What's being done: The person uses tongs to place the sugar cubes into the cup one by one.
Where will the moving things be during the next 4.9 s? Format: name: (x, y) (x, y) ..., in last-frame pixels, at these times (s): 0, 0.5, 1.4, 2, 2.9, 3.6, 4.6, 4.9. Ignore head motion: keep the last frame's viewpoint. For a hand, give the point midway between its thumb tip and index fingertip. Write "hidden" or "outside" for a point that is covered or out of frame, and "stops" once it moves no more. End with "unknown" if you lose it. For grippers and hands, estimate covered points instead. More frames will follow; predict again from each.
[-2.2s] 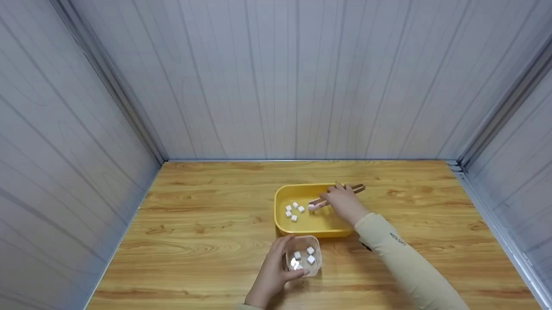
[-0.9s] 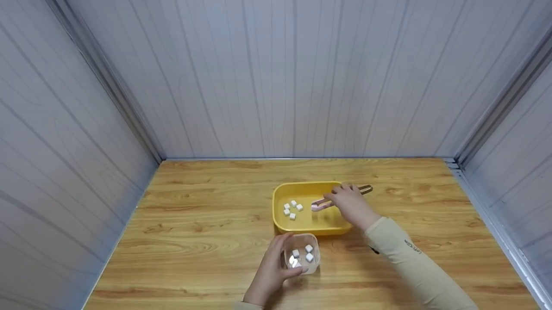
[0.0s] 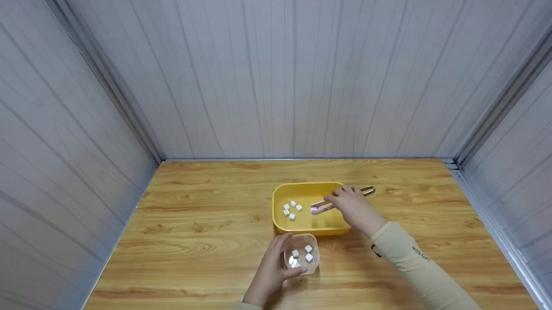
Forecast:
pink-tipped metal tongs: (341, 200) (341, 201) (338, 205) (335, 212) (330, 224) (327, 231) stops
white sugar cube: (314, 210) (313, 212) (309, 217) (305, 225) (301, 240) (299, 250) (302, 258) (302, 258)
right hand: (329, 202) (328, 204) (325, 209) (320, 216) (318, 230) (313, 237) stops

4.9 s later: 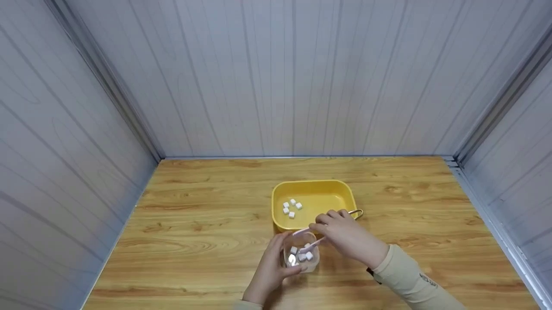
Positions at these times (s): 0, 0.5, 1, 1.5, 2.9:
pink-tipped metal tongs: (328, 227) (327, 221) (326, 213) (327, 207) (328, 201)
right hand: (313, 236) (313, 226) (312, 218) (313, 209) (315, 204)

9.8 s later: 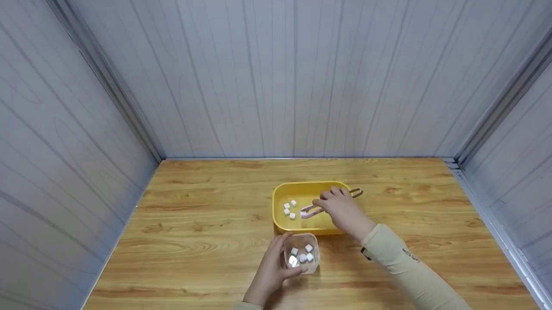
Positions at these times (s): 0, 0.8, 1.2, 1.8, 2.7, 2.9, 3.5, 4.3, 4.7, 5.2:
pink-tipped metal tongs: (330, 202) (333, 207) (335, 212) (331, 222) (328, 230) (328, 230) (329, 232) (330, 230) (330, 225) (330, 216)
white sugar cube: (304, 214) (304, 219) (305, 223) (301, 237) (301, 246) (301, 247) (292, 257) stops
right hand: (317, 206) (318, 211) (319, 215) (319, 227) (315, 236) (315, 237) (315, 239) (316, 238) (314, 230) (315, 221)

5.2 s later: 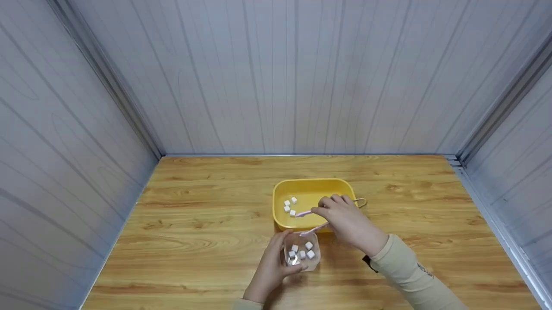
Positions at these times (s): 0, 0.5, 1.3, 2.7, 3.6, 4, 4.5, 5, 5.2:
pink-tipped metal tongs: (330, 214) (329, 207) (326, 199) (321, 195) (318, 193) stops
right hand: (315, 219) (315, 211) (312, 203) (310, 196) (308, 195) stops

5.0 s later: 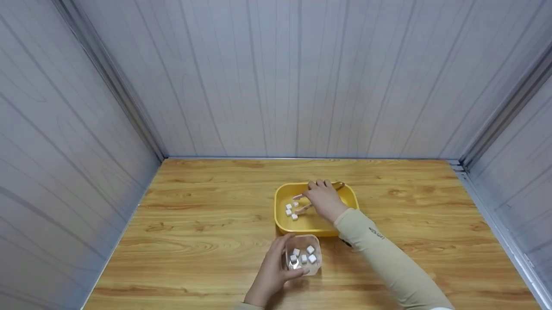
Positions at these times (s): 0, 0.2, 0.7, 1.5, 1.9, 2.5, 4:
pink-tipped metal tongs: (317, 195) (317, 195) (317, 195) (318, 196) (319, 198) (320, 199) (330, 198)
white sugar cube: (295, 203) (295, 203) (295, 205) (297, 209) (297, 210) (298, 210) (306, 208)
right hand: (307, 198) (307, 198) (305, 200) (303, 203) (304, 202) (306, 202) (318, 200)

